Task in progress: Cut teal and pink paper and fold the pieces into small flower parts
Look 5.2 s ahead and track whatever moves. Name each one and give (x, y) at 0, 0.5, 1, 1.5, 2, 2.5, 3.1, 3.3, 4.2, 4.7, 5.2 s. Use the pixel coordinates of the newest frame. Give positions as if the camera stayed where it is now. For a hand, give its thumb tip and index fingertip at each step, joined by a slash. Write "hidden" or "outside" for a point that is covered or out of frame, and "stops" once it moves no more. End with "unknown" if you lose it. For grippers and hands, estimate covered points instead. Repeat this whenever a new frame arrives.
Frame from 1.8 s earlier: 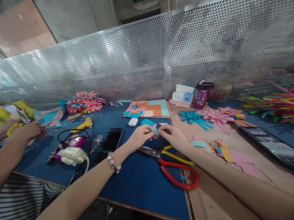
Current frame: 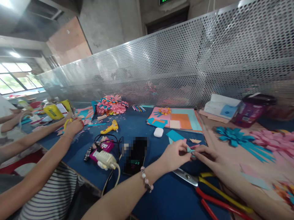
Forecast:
left hand: (194, 156)/(191, 152) (193, 157)/(193, 154) (192, 155)/(192, 154) (192, 156)/(193, 153) (192, 155)/(193, 153) (193, 157)/(193, 154) (191, 157)/(192, 154) (192, 156)/(192, 153) (193, 157)/(192, 158) (192, 155)/(193, 155) (192, 154)/(193, 155)

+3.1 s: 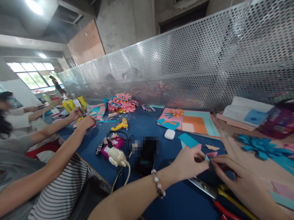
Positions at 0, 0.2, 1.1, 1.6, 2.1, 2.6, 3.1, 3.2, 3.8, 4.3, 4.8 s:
small light teal paper piece: (207, 158) (207, 158) (209, 159) (208, 158) (208, 158) (214, 163) stops
left hand: (210, 165)/(210, 162) (210, 164)/(211, 161) (212, 165)/(211, 167) (211, 163)/(211, 163) (211, 162)/(212, 163) (216, 162)/(210, 160) (217, 165)/(213, 163) stops
right hand: (213, 165)/(212, 162) (214, 166)/(212, 163) (215, 167)/(215, 165) (216, 165)/(214, 164) (217, 165)/(212, 161) (220, 160)/(215, 164) (219, 160)/(214, 162) (219, 160)/(214, 162) (219, 162)/(214, 163) stops

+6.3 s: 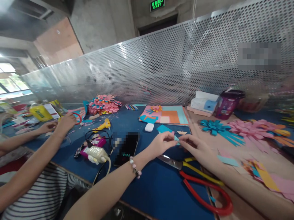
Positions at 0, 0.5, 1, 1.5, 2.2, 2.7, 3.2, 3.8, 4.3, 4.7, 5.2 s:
left hand: (178, 142)/(177, 142) (178, 142)/(177, 136) (178, 140)/(177, 138) (177, 140)/(177, 138) (178, 141)/(177, 139) (178, 141)/(177, 139) (178, 141)/(176, 140) (178, 141)/(176, 139) (176, 135)/(177, 140) (178, 140)/(177, 141) (179, 141)/(177, 140)

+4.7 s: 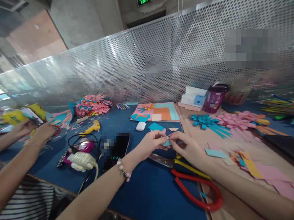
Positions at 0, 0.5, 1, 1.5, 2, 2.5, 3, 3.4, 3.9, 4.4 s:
small light teal paper piece: (167, 142) (166, 142) (167, 141) (168, 141) (168, 141) (167, 138) (166, 137) (167, 137) (170, 137) (167, 134)
left hand: (168, 138)/(168, 138) (169, 139)/(168, 138) (169, 138)/(168, 137) (168, 138)/(167, 137) (168, 138)/(168, 137) (169, 139)/(168, 132) (169, 141)/(167, 133) (169, 140)/(166, 133) (170, 142)/(169, 134) (165, 137)/(166, 134)
right hand: (172, 141)/(170, 142) (172, 141)/(169, 141) (172, 139)/(169, 139) (172, 139)/(168, 138) (171, 139)/(169, 140) (172, 137)/(170, 138) (170, 138)/(169, 140) (171, 138)/(170, 140) (173, 137)/(173, 141) (174, 135)/(169, 136)

